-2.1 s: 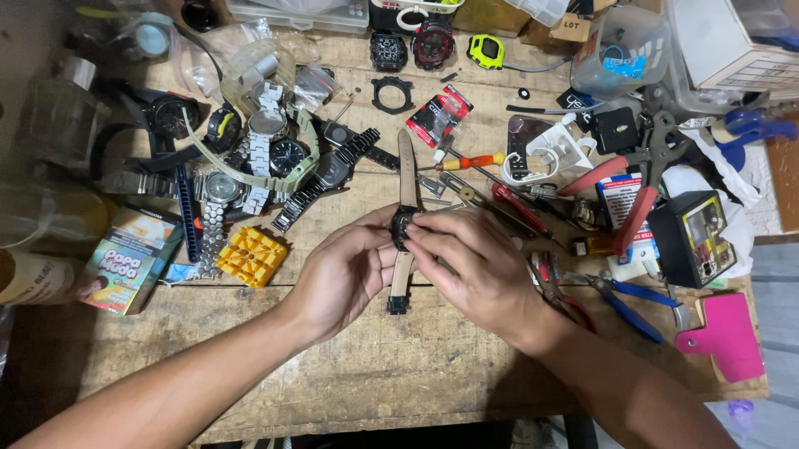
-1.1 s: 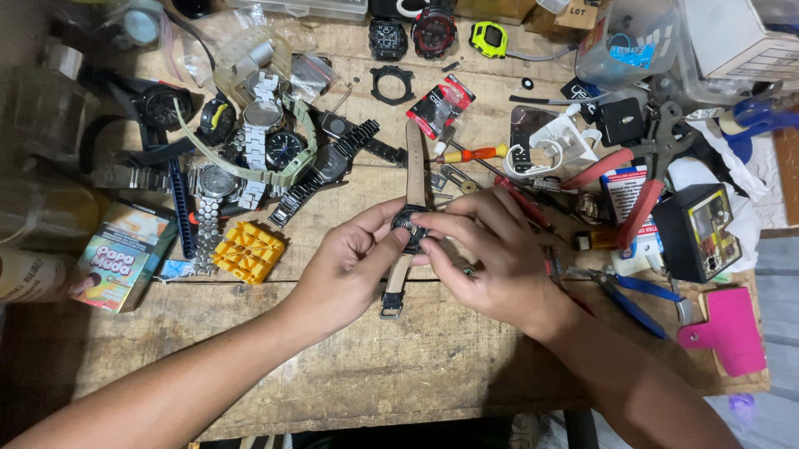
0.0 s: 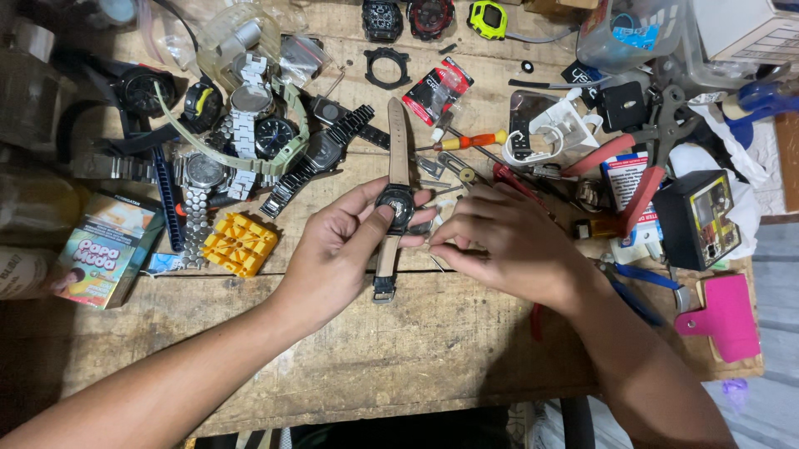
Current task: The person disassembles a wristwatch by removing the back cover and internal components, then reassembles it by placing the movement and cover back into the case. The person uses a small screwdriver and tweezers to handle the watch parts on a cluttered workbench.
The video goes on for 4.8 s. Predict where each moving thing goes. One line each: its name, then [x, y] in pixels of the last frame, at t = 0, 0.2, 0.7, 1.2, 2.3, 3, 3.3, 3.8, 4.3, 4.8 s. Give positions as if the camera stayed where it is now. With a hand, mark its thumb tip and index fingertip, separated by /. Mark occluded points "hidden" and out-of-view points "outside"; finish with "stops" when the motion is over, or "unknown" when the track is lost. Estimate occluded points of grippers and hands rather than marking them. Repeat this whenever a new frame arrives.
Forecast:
black wristwatch with tan-lined strap: [396, 208] [394, 209] [399, 211] [401, 212] [405, 215] [404, 216] [404, 215] [406, 216] [407, 220] [413, 227]
left hand: [392, 206]/[419, 191] [392, 206]/[420, 191] [398, 212]/[424, 194] [400, 214]/[425, 196] [400, 216]/[424, 198] [399, 219]/[423, 196] [399, 217]/[419, 201] [400, 220]/[414, 205] [401, 222]/[415, 214] [406, 232]/[415, 220]
right hand: [434, 255]/[442, 243] [448, 221]/[453, 221] [435, 216]/[447, 218] [432, 219]/[444, 218] [428, 223]/[440, 224] [426, 220]/[436, 221] [428, 220]/[435, 217] [435, 221]/[438, 212] [431, 223]/[429, 219] [438, 230]/[437, 216]

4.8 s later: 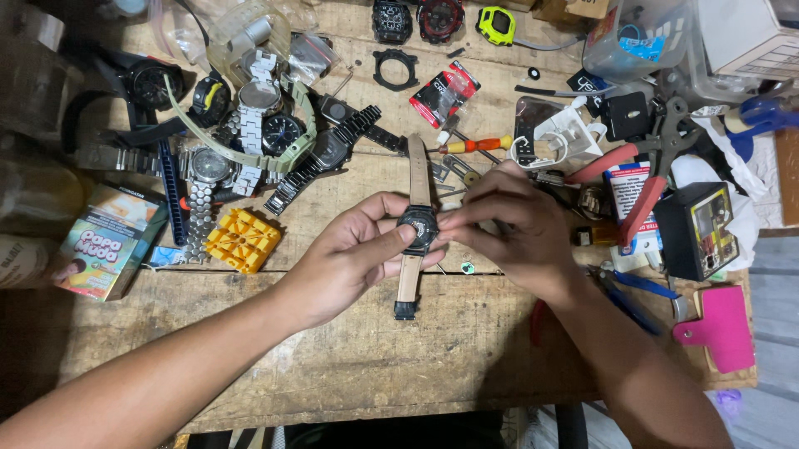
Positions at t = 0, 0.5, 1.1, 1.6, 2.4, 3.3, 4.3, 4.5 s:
black wristwatch with tan-lined strap: [418, 229] [415, 226] [413, 226] [413, 223] [370, 182] [404, 203] [407, 209] [408, 210]
round metal watch back cover: hidden hidden hidden hidden [421, 223] [461, 195] [439, 219] [437, 220]
left hand: [411, 234]/[421, 223] [409, 229]/[417, 222] [411, 230]/[416, 214] [410, 229]/[411, 215] [382, 196]/[386, 173] [406, 226]/[419, 185] [410, 229]/[418, 189] [411, 228]/[420, 191]
right hand: [443, 233]/[442, 219] [438, 232]/[445, 219] [438, 226]/[441, 221] [442, 224]/[436, 212] [410, 246]/[427, 204] [470, 201]/[478, 186] [448, 222]/[455, 215] [449, 224]/[456, 218]

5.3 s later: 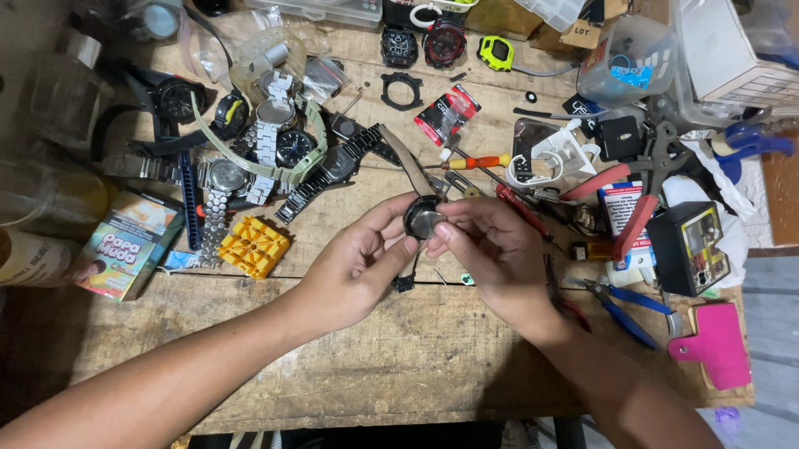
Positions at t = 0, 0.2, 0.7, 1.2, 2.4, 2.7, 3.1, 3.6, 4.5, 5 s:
black wristwatch with tan-lined strap: [422, 218] [417, 213] [402, 204] [409, 209] [414, 221] [417, 223] [416, 227] [412, 232] [412, 236] [403, 231]
round metal watch back cover: [427, 223] [476, 220] [476, 233] [474, 229] [450, 228] [461, 215] [460, 221] [454, 230] [458, 230] [461, 226]
white plastic movement ring: [450, 231] [450, 231] [450, 231] [456, 228] [414, 222] [418, 224] [416, 227] [411, 233] [412, 236] [403, 232]
left hand: [417, 245]/[436, 204] [412, 242]/[431, 198] [404, 228]/[419, 190] [408, 236]/[422, 195] [408, 228]/[430, 204] [411, 233]/[431, 212] [415, 239]/[429, 221] [415, 238]/[418, 236] [424, 245]/[434, 235] [413, 238]/[422, 227]
right hand: [442, 232]/[443, 211] [486, 215]/[488, 204] [460, 243]/[460, 235] [457, 238]/[460, 224] [430, 232]/[437, 213] [438, 225]/[448, 204] [437, 235]/[440, 213] [428, 242]/[439, 220] [434, 246]/[444, 225] [453, 235]/[444, 214]

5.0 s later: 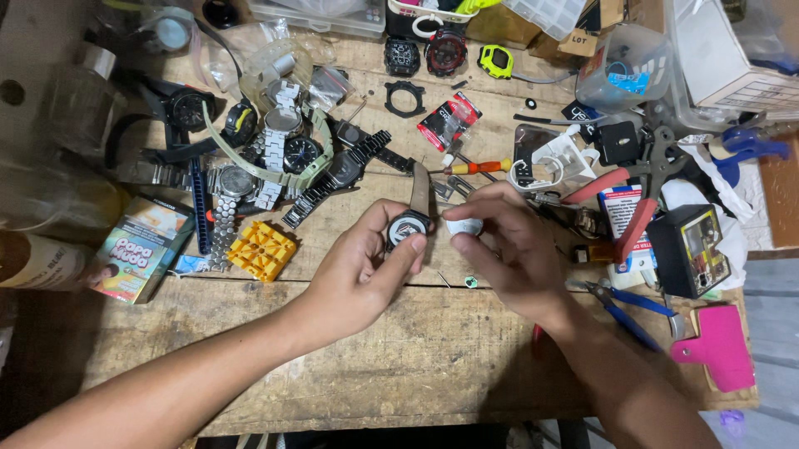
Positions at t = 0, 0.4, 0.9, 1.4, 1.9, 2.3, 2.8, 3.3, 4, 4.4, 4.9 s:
black wristwatch with tan-lined strap: [407, 232] [414, 221] [428, 230] [427, 242] [432, 244] [434, 249] [432, 247] [428, 247] [433, 232] stops
round metal watch back cover: [463, 227] [440, 235] [432, 230] [427, 243] [432, 246] [432, 249] [432, 251] [428, 251] [435, 234] [438, 237] [442, 241]
left hand: [416, 239]/[425, 229] [402, 233]/[430, 214] [421, 247]/[446, 216] [409, 246]/[438, 231] [420, 254]/[439, 230] [431, 257]/[452, 231] [426, 255]/[450, 224] [428, 250]/[445, 236] [420, 247]/[428, 229] [428, 248]/[445, 232] [428, 250]/[445, 235]
right hand: [455, 236]/[447, 216] [451, 243]/[459, 219] [437, 241]/[450, 217] [438, 259]/[448, 219] [442, 253]/[433, 246] [440, 260]/[446, 258] [447, 257]/[448, 253] [441, 256]/[443, 254] [436, 247]/[466, 219] [428, 253]/[453, 227] [429, 254]/[462, 241]

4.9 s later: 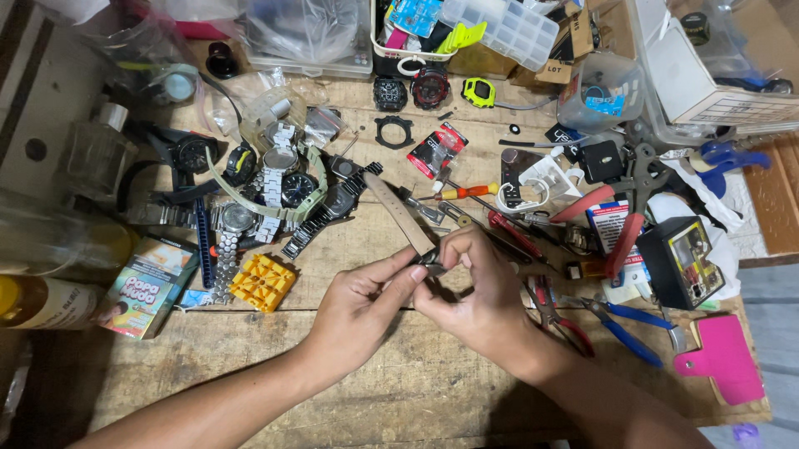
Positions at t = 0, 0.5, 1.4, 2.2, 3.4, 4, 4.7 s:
black wristwatch with tan-lined strap: [428, 261] [417, 250] [414, 252] [413, 253] [420, 260] stops
round metal watch back cover: [432, 266] [420, 253] [417, 256] [415, 256] [420, 262] stops
left hand: [419, 276]/[435, 260] [409, 265]/[429, 246] [406, 263]/[426, 249] [410, 266]/[426, 248] [415, 278]/[425, 253] [420, 286]/[418, 266] [412, 276]/[425, 263]
right hand: [421, 279]/[450, 265] [414, 272]/[431, 242] [407, 276]/[420, 246] [421, 265]/[425, 246] [436, 262]/[436, 254] [422, 284]/[434, 259] [429, 275]/[439, 264]

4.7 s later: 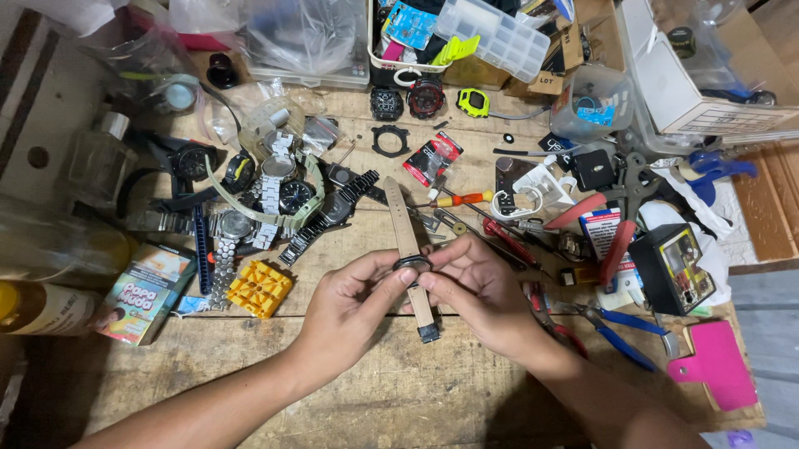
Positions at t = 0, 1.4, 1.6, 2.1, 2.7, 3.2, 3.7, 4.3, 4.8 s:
left hand: [408, 280]/[420, 268] [414, 286]/[425, 278] [411, 284]/[420, 274] [420, 294]/[427, 274] [413, 283]/[423, 273] [421, 288]/[411, 296] [424, 298]/[428, 278] [410, 279]/[420, 277] [417, 284]/[407, 297]
right hand: [425, 280]/[435, 270] [414, 295]/[433, 269] [412, 300]/[432, 274] [428, 274]/[442, 271] [428, 276]/[438, 271] [412, 301]/[431, 273] [427, 276]/[444, 270] [420, 286]/[434, 263] [409, 306]/[426, 267]

